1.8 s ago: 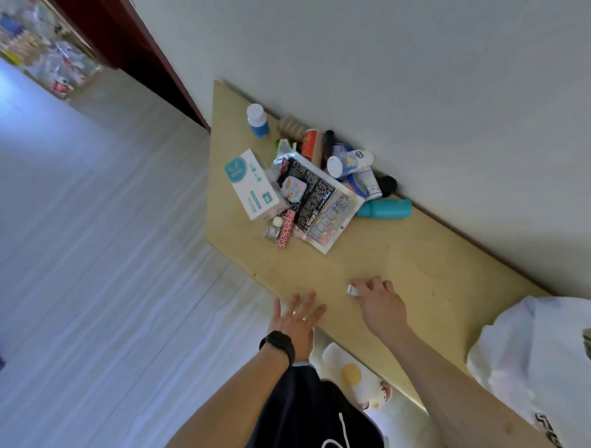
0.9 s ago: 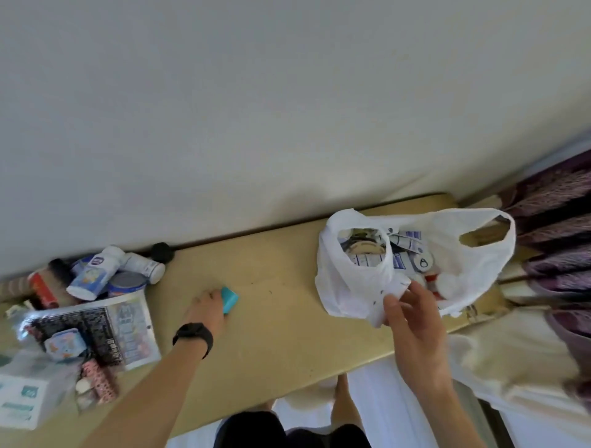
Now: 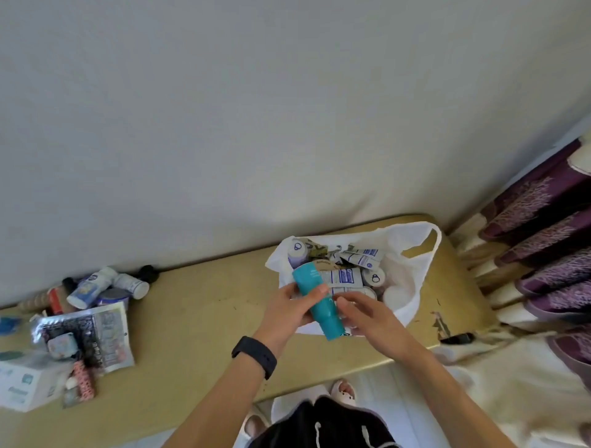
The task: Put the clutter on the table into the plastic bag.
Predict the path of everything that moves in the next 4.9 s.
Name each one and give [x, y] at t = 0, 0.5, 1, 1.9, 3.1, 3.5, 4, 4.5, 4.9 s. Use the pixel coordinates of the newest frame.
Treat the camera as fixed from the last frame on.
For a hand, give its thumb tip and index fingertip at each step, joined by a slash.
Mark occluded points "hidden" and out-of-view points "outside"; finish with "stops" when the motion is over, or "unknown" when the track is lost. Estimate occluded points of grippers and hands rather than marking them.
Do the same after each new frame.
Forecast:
teal bottle: [319, 300] [382, 302] [385, 321] hidden hidden hidden hidden hidden hidden
white and teal box: [32, 381] [32, 381] [32, 381] [32, 381] [32, 381] [28, 376] [48, 388] [228, 323] [275, 327]
black and silver foil packet: [90, 336] [90, 336] [90, 336] [90, 336] [43, 347] outside [34, 346] [362, 301] [376, 316]
left hand: [328, 288]/[321, 285] [314, 296]/[320, 292] [312, 306]/[314, 292] [237, 370]/[228, 340] outside [28, 369]/outside [16, 397]/[32, 392] [210, 335]/[221, 332] [266, 345]/[267, 336]
right hand: [336, 300]/[333, 297] [377, 297]/[391, 290] [403, 328]/[404, 283] [272, 361]/[264, 344] [101, 341]/[107, 347] [74, 324]/[76, 336] [183, 306]/[175, 306] [426, 272]/[416, 268] [387, 270]/[380, 271]

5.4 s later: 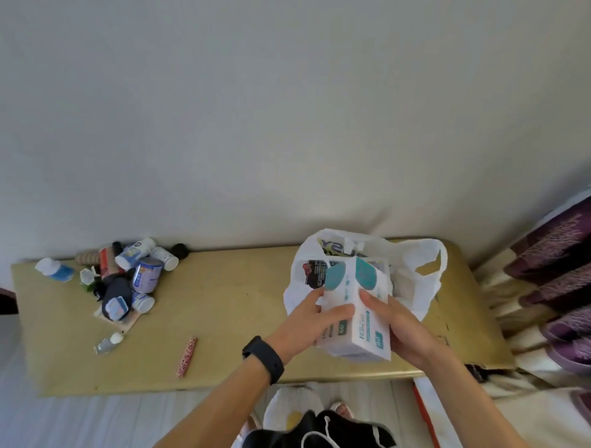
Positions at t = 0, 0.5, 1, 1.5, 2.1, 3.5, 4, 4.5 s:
white and teal box: [356, 309] [370, 270] [313, 289] stops
pink patterned tube: [187, 357] [187, 357] [187, 357] [187, 357] [187, 357] [243, 356] [307, 314] [401, 308]
small clear bottle with white cap: [109, 344] [109, 344] [109, 344] [109, 344] [109, 344] [145, 352] [263, 296] [364, 300]
white plastic bag: [369, 277] [362, 299] [352, 301] [365, 297] [364, 289] stops
left hand: [351, 309]/[342, 292] [318, 258]/[319, 275] [314, 260]/[318, 262] [313, 279]/[309, 243] [197, 391]/[186, 373] [137, 339]/[130, 345] [254, 293]/[245, 294] [382, 296]/[385, 295]
right hand: [359, 292]/[350, 288] [372, 252]/[377, 257] [368, 312]/[367, 290] [427, 305]/[438, 272] [242, 386]/[231, 375] [208, 348]/[207, 349] [263, 302]/[271, 299] [383, 290]/[376, 298]

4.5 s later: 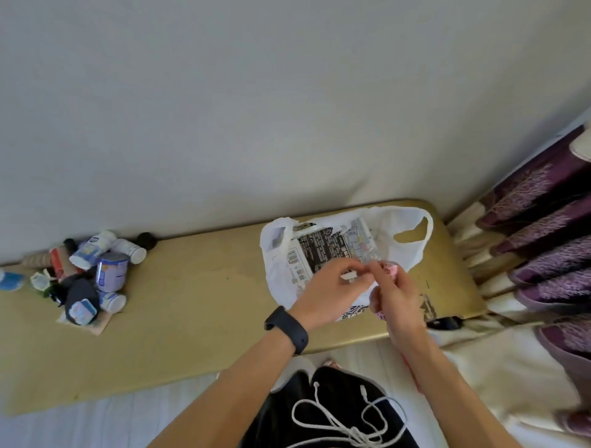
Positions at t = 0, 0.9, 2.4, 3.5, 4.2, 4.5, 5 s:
pink patterned tube: [388, 277] [316, 270] stops
black round disc: [82, 299] [82, 299] [82, 299] [82, 299] [88, 310] [124, 313] [274, 213]
small blue cartoon case: [82, 311] [82, 311] [82, 311] [82, 311] [94, 324] [115, 339] [159, 301]
white plastic bag: [342, 259] [333, 269] [338, 257] [281, 245] stops
left hand: [371, 271]/[373, 269] [288, 247]/[288, 256] [263, 271]/[266, 233] [113, 388]/[96, 364] [79, 331]/[55, 336] [101, 336]/[89, 341] [149, 298]/[137, 293]
right hand: [370, 263]/[364, 272] [363, 250]/[378, 231] [394, 270]/[402, 217] [140, 346]/[133, 327] [77, 307]/[82, 303] [101, 310]/[103, 315] [260, 217]/[259, 202]

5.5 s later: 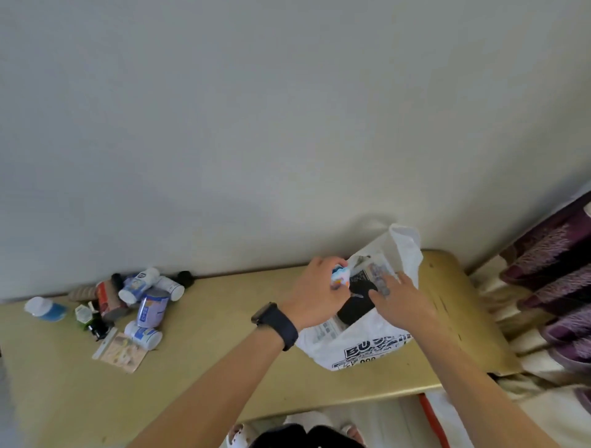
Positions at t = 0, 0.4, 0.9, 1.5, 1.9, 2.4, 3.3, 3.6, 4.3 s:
small blue cartoon case: [341, 275] [341, 292] [341, 292] [341, 292] [341, 292] [341, 292] [341, 292] hidden hidden
peach sticker packet: [121, 351] [121, 351] [121, 351] [121, 351] [121, 351] [126, 371] [236, 325] [340, 300] [388, 295]
white pill bottle with blue label: [143, 335] [143, 335] [143, 335] [143, 335] [138, 330] [174, 362] [335, 335] [393, 282] [370, 311]
left hand: [345, 285]/[348, 265] [350, 314]/[356, 277] [303, 324]/[293, 293] [126, 425]/[113, 398] [105, 391]/[93, 371] [111, 386]/[119, 358] [240, 330]/[243, 332] [339, 305]/[342, 299] [356, 289]/[357, 270]
right hand: [372, 288]/[381, 271] [432, 322]/[440, 270] [378, 330]/[377, 302] [162, 385]/[159, 359] [137, 344]/[125, 331] [164, 382]/[163, 342] [330, 321]/[325, 314] [391, 267]/[395, 263] [396, 284]/[402, 291]

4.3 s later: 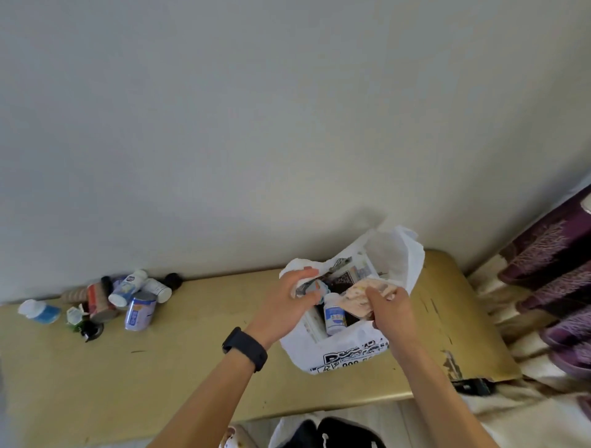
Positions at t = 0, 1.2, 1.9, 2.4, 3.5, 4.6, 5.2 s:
peach sticker packet: [365, 297] hidden hidden hidden hidden hidden [311, 284]
purple can with blue label: [140, 312] [140, 312] [141, 301] [126, 361] [94, 407] [342, 314] [324, 307]
white bottle with light blue label and oval logo: [128, 288] [128, 288] [128, 288] [128, 288] [151, 331] hidden [341, 285]
left hand: [320, 292]/[322, 271] [186, 425]/[188, 397] [101, 417]/[99, 379] [121, 368]/[108, 357] [92, 406]/[89, 420] [361, 339]/[333, 331] [318, 291]/[321, 256]
right hand: [368, 286]/[377, 292] [223, 414]/[215, 403] [148, 318]/[136, 314] [124, 358]/[125, 351] [98, 353]/[117, 354] [366, 302]/[340, 317] [324, 303]/[329, 307]

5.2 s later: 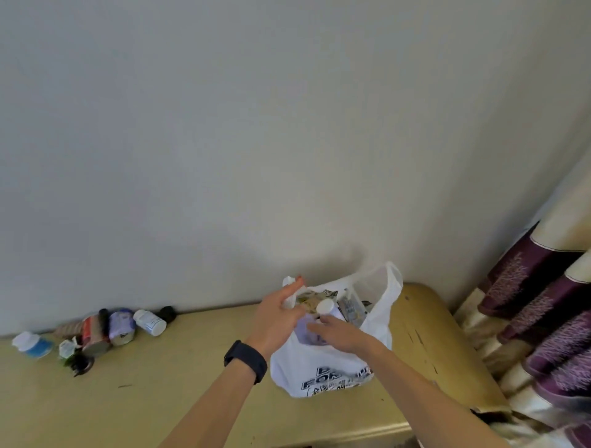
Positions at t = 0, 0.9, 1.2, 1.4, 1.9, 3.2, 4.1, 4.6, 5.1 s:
purple can with blue label: [311, 330] hidden hidden hidden hidden hidden [250, 329] stops
white pill bottle with printed label: [150, 322] [150, 322] [150, 322] [150, 322] [150, 322] [82, 422] [298, 317] hidden hidden
dark brown bottle: [167, 314] [167, 314] [167, 314] [167, 314] [167, 314] [164, 315] [310, 425] [368, 372] [338, 316]
white plastic bag: [332, 337] [343, 326] [343, 326] [343, 326] [343, 326] [343, 326] [343, 326] [319, 343] [335, 345]
left hand: [303, 307]/[306, 276] [277, 334]/[275, 294] [230, 404]/[223, 375] outside/[187, 424] [81, 440]/[84, 416] [63, 393]/[62, 398] [292, 308]/[283, 301] [291, 318]/[279, 309] [239, 341]/[244, 338]
right hand: [310, 323]/[316, 330] [354, 359]/[348, 343] [289, 413]/[280, 402] [236, 432]/[229, 424] [129, 372]/[129, 360] [158, 325]/[163, 313] [317, 408]/[296, 441] [375, 353]/[365, 380] [352, 318]/[345, 292]

